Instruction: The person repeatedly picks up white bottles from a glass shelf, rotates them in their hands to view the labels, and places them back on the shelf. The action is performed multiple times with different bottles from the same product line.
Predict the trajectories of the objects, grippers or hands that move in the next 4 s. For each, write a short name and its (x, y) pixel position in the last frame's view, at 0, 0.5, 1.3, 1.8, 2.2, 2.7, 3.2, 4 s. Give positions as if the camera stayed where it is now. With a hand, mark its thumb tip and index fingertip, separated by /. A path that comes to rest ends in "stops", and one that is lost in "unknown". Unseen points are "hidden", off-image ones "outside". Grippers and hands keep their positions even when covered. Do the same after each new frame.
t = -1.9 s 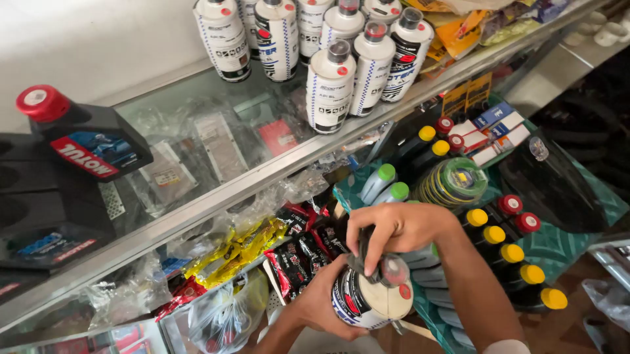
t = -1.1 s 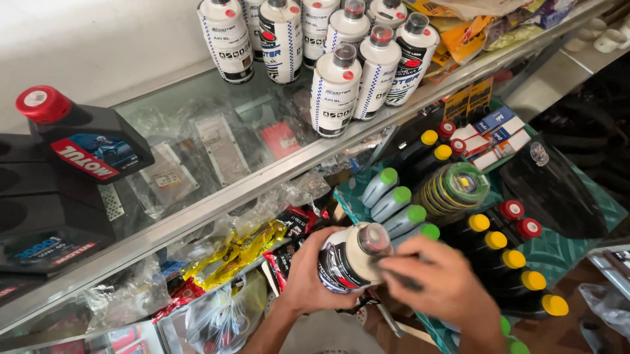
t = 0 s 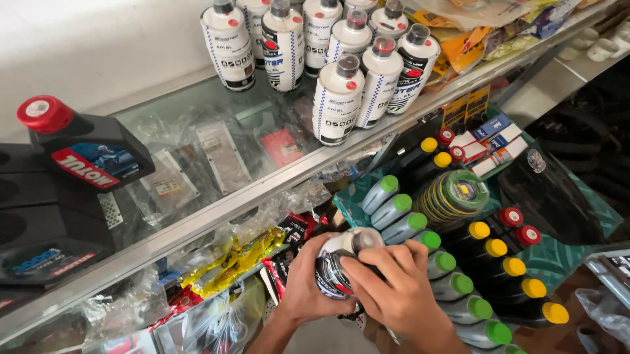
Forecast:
white oil bottle with cream top: (345, 263) (350, 271) (369, 297) (383, 302) (383, 281) (414, 270) (387, 251) (205, 88)
small dark grey cloth: (356, 265) (364, 274) (417, 276) (399, 259) (404, 260) (421, 246) (408, 226) (324, 158)
left hand: (354, 297)/(333, 235) (357, 301)/(335, 241) (365, 328)/(349, 257) (373, 340)/(365, 268) (371, 320)/(358, 254) (405, 308)/(380, 248) (382, 296)/(366, 239) (286, 175)/(259, 111)
right hand: (351, 276)/(342, 259) (357, 293)/(349, 274) (399, 282)/(392, 266) (415, 271)/(380, 262) (395, 270)/(379, 246) (417, 278)/(418, 245) (400, 242)/(392, 207) (335, 166)/(334, 158)

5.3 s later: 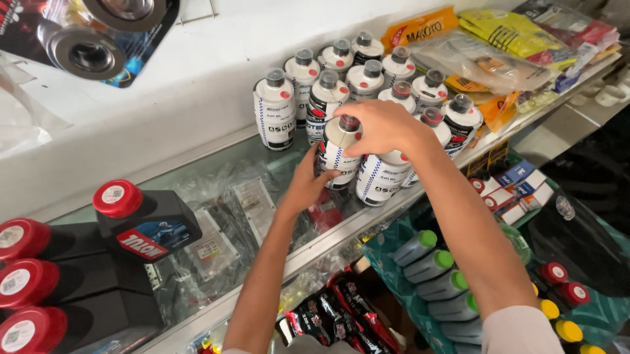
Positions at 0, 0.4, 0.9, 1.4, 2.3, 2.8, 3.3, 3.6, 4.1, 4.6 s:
white oil bottle with cream top: (340, 152) (346, 139) (351, 135) stops
white oil bottle with grey cap: (324, 106) (324, 106) (324, 106) (321, 117) (274, 177) (293, 203) (334, 295) (379, 349) outside outside
small dark grey cloth: hidden hidden hidden hidden hidden hidden (382, 295) outside outside hidden
left hand: (346, 172)/(324, 142) (344, 157)/(326, 138) (343, 149)/(324, 138) (305, 211)/(288, 186) (297, 269)/(239, 241) (275, 272)/(240, 236) (322, 300)/(329, 279) outside/(372, 325) outside outside
right hand: (349, 153)/(336, 118) (351, 140)/(346, 106) (333, 118)/(348, 84) (307, 109)/(333, 75) (258, 186)/(264, 142) (278, 240)/(285, 186) (360, 315)/(391, 267) outside/(429, 348) outside outside

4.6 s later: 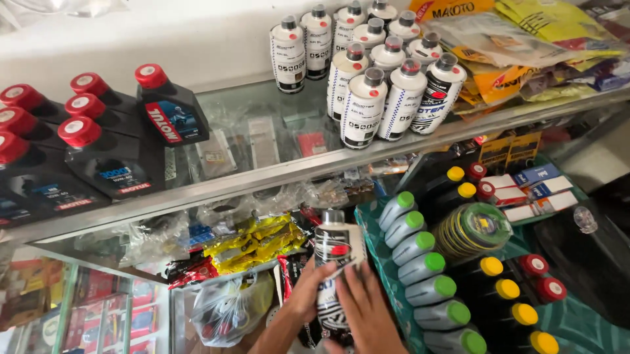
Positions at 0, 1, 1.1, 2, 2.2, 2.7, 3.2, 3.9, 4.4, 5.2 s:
white oil bottle with grey cap: (338, 275) (278, 243) (273, 238) (300, 252) (298, 247) (292, 253) (297, 259) (292, 253) (297, 254) (308, 257)
small dark grey cloth: hidden hidden hidden (298, 211) (303, 271) (298, 253) (291, 229) (288, 279) (292, 247) (307, 266)
left hand: (333, 269)/(340, 254) (268, 226)/(284, 233) (251, 220)/(275, 226) (291, 235)/(304, 243) (282, 243)/(294, 235) (275, 239)/(296, 240) (285, 245)/(302, 245) (273, 244)/(293, 242) (286, 244)/(299, 237) (290, 252)/(302, 240)
right hand: (322, 338)/(337, 283) (249, 258)/(265, 207) (242, 296)/(250, 251) (282, 238)/(296, 192) (291, 297)/(283, 277) (260, 301)/(268, 254) (269, 268)/(279, 217) (271, 323)/(270, 282) (274, 286)/(277, 237) (290, 333)/(325, 264)

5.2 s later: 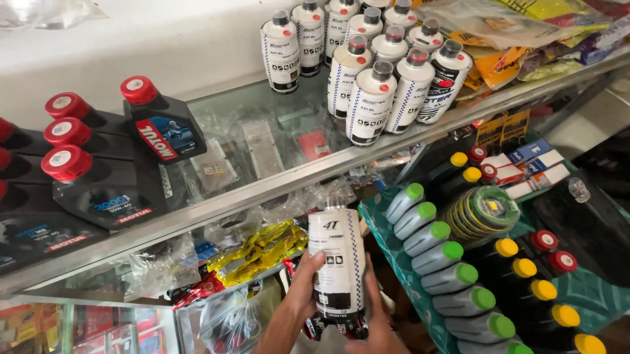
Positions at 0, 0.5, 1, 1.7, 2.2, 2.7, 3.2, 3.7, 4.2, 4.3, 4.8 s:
white oil bottle with grey cap: (337, 261) (334, 263) (329, 268) (337, 254) (348, 266) (333, 263) (342, 264) (335, 260) (332, 263) (331, 263) (351, 274)
small dark grey cloth: (352, 276) (362, 287) (344, 259) (348, 311) (375, 260) (368, 263) (365, 247) (342, 270) (328, 273) (340, 282) (374, 307)
left hand: (320, 258)/(327, 243) (320, 258)/(331, 253) (321, 258)/(334, 252) (343, 276)/(329, 218) (354, 304)/(350, 236) (338, 300)/(333, 237) (349, 298)/(336, 237) (353, 286)/(324, 236) (343, 285)/(317, 239) (352, 291)/(317, 239) (366, 307)/(333, 249)
right hand: (342, 348)/(364, 269) (351, 323)/(352, 263) (335, 305)/(328, 249) (379, 292)/(360, 289) (362, 287)/(351, 240) (369, 295)/(351, 247) (363, 270)/(347, 230) (328, 289)/(332, 245) (310, 295)/(328, 246) (325, 316)/(327, 269) (365, 331)/(379, 273)

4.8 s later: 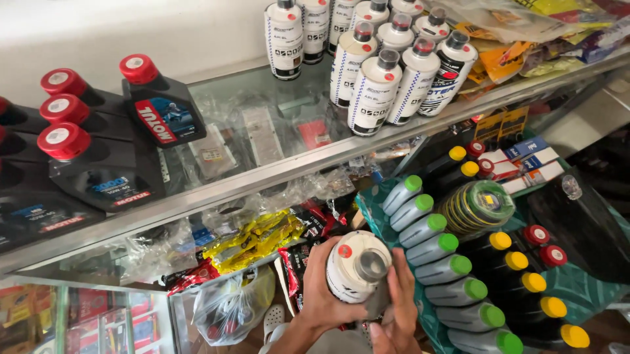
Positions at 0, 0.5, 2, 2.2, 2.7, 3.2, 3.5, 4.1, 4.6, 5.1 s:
white oil bottle with grey cap: (358, 266) (386, 302) (294, 110) (288, 92) (301, 62) (313, 58) (318, 50) (331, 39) (334, 36) (335, 42)
small dark grey cloth: (380, 300) (404, 279) (355, 128) (343, 102) (316, 51) outside outside outside outside (371, 127)
left hand: (371, 299)/(342, 240) (384, 339)/(396, 278) (308, 128)/(273, 87) (310, 100)/(265, 79) (321, 78)/(277, 58) (315, 81)/(288, 55) (320, 76)/(293, 48) (327, 51)/(311, 42) (319, 52)/(308, 42) (358, 112)/(329, 77)
right hand: (370, 323)/(387, 267) (422, 317)/(373, 290) (383, 95)/(360, 95) (325, 97)/(330, 89) (304, 62)/(312, 35) outside outside (331, 25)/outside (355, 1)/outside (356, 127)/(374, 120)

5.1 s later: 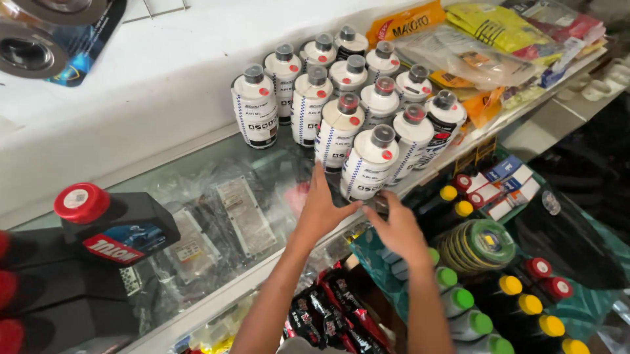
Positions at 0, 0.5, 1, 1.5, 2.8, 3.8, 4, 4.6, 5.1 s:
white oil bottle with reddish cap: (409, 143) (409, 143) (420, 152) (471, 201) (391, 334) (378, 333) (373, 347) outside outside
small dark grey cloth: (379, 206) (440, 182) hidden hidden outside outside (417, 333) outside outside
left hand: (366, 200)/(321, 156) (372, 201)/(344, 167) (387, 205)/(347, 172) (385, 203)/(344, 172) (379, 328)/(400, 331) (371, 339)/(369, 322) (366, 351)/(366, 327) outside/(290, 347) outside
right hand: (364, 211)/(379, 195) (419, 182)/(444, 159) (409, 168)/(430, 102) (456, 226)/(519, 175) outside outside outside/(413, 337) outside outside

